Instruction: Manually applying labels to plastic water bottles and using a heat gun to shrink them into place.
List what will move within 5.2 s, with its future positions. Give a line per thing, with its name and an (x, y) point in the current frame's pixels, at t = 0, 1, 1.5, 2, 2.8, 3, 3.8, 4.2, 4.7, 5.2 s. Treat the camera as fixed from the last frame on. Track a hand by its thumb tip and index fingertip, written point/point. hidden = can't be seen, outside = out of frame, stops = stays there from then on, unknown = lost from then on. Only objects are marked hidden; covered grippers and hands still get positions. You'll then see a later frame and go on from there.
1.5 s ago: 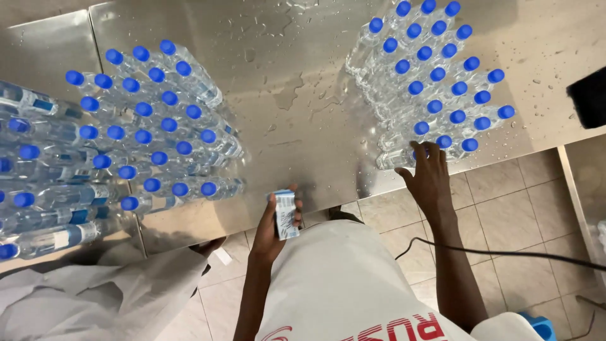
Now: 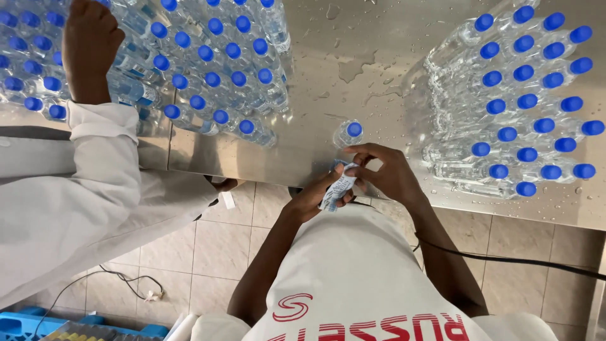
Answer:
stack of label sleeves: (336, 189) (315, 173) (310, 176) (289, 184) (260, 189) (288, 187) (328, 185) (333, 185) (320, 179) (317, 180)
blue-capped clear water bottle: (348, 134) (348, 134) (348, 134) (344, 132) (270, 111) stops
blue-capped clear water bottle: (454, 152) (454, 152) (454, 152) (454, 152) (454, 152) (454, 152) (361, 139) stops
blue and white label sleeve: (348, 172) (350, 132) (348, 134) (343, 134) hidden hidden hidden hidden hidden hidden
blue and white label sleeve: hidden hidden hidden hidden hidden hidden hidden (343, 168) (368, 135) (360, 134)
left hand: (343, 161)/(362, 176) (310, 149)/(331, 149) (302, 154)/(322, 153) (278, 164)/(300, 159) (246, 170)/(270, 163) (281, 165)/(303, 166) (324, 157)/(350, 162) (331, 162)/(351, 162) (314, 153)/(339, 155) (312, 155)/(334, 158)
right hand: (348, 174)/(346, 149) (367, 127)/(361, 118) (343, 147)/(363, 113) (336, 146)/(351, 129) (286, 133)/(302, 101) (388, 147)/(397, 129) (360, 152)/(362, 119) (337, 179)/(335, 156) (371, 119)/(373, 108) (379, 129)/(376, 121)

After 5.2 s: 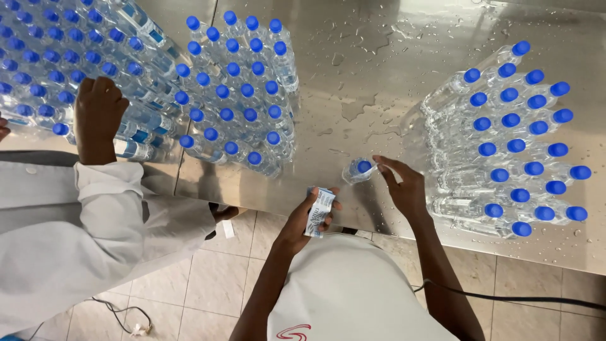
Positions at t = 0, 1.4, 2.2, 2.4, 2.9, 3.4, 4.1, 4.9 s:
stack of label sleeves: (320, 212) (296, 218) (251, 226) (265, 228) (289, 235) (339, 227) (394, 245) (323, 252)
blue-capped clear water bottle: (358, 171) (357, 169) (300, 138) stops
blue-capped clear water bottle: (449, 94) (449, 94) (449, 94) (449, 94) (405, 117) (369, 171) stops
blue and white label sleeve: (361, 170) (351, 170) (300, 136) (300, 136) (300, 136) (300, 136) hidden hidden
blue and white label sleeve: hidden hidden hidden hidden hidden hidden (399, 228) (377, 165)
left hand: (315, 188)/(336, 191) (288, 196)/(309, 194) (244, 204)/(268, 202) (262, 206)/(285, 207) (285, 211)/(309, 216) (329, 201)/(357, 204) (396, 215)/(410, 243) (308, 228)/(335, 220)
right hand: (379, 166)/(376, 158) (342, 181)/(359, 166) (324, 150)/(337, 121) (422, 103)/(457, 77) (402, 129)/(416, 90) (354, 187)/(368, 152) (396, 235)/(391, 212) (392, 158)/(388, 147)

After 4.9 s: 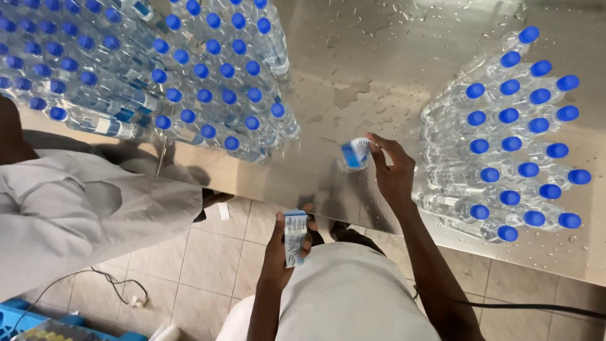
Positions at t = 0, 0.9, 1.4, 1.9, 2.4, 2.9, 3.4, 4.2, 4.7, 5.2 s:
stack of label sleeves: (294, 239) (267, 200) (267, 194) (287, 209) (283, 224) (275, 221) (255, 215) (276, 208) (319, 197) (341, 204)
blue-capped clear water bottle: (351, 158) (351, 158) (351, 158) (351, 158) (353, 158) (356, 158) (339, 126) (285, 81) stops
blue-capped clear water bottle: (451, 107) (451, 107) (451, 107) (451, 107) (451, 107) (451, 107) (451, 107) (446, 105) (373, 138) (364, 149)
blue and white label sleeve: (357, 152) (360, 155) (359, 156) (359, 158) (351, 159) (354, 160) (338, 128) hidden hidden hidden
left hand: (280, 214)/(311, 207) (259, 173)/(290, 176) (257, 167)/(288, 172) (273, 186)/(303, 186) (266, 203)/(294, 196) (255, 201)/(285, 193) (236, 196)/(266, 189) (270, 182)/(300, 187) (311, 167)/(343, 173) (339, 177)/(359, 194)
right hand: (373, 147)/(370, 134) (379, 154)/(376, 144) (355, 167)/(383, 149) (355, 174)/(392, 143) (343, 171)/(369, 140) (338, 170)/(355, 150) (323, 141)/(342, 121) (443, 106)/(478, 84) (379, 149)/(380, 122) (343, 199)/(341, 169)

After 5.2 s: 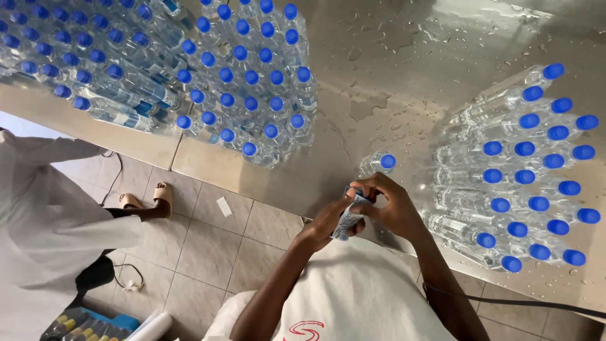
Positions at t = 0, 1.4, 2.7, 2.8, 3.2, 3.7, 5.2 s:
stack of label sleeves: (349, 216) (334, 214) (314, 213) (311, 212) (295, 212) (314, 210) (348, 221)
blue-capped clear water bottle: (378, 165) (378, 165) (376, 163) (375, 162) (341, 126) (314, 115) (314, 115)
blue-capped clear water bottle: (465, 154) (465, 154) (465, 154) (465, 154) (465, 154) (471, 152) (381, 180)
blue and white label sleeve: (358, 199) (393, 156) (371, 163) (371, 162) (338, 128) (315, 119) (315, 119)
left hand: (350, 190)/(368, 208) (334, 181)/(358, 206) (306, 188)/(331, 192) (303, 189)/(327, 191) (287, 188)/(313, 190) (311, 180)/(337, 205) (354, 191)/(370, 220)
right hand: (353, 212)/(353, 183) (407, 151)/(412, 135) (360, 175)/(379, 160) (360, 175)/(379, 160) (328, 141)/(346, 124) (461, 152)/(485, 128) (402, 189)/(404, 174)

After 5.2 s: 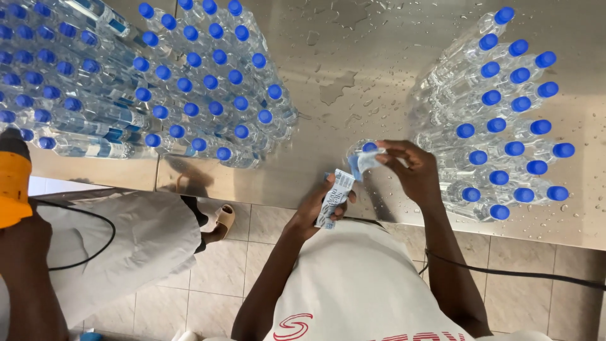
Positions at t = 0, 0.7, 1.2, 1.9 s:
blue and white label sleeve: (366, 161) (379, 135) (370, 145) (361, 152)
left hand: (332, 169)/(354, 194) (326, 174)/(350, 184) (324, 174)/(349, 182) (318, 173)/(341, 191)
right hand: (380, 158)/(379, 142) (399, 136)/(397, 124) (390, 147)/(385, 135) (354, 166)/(378, 128)

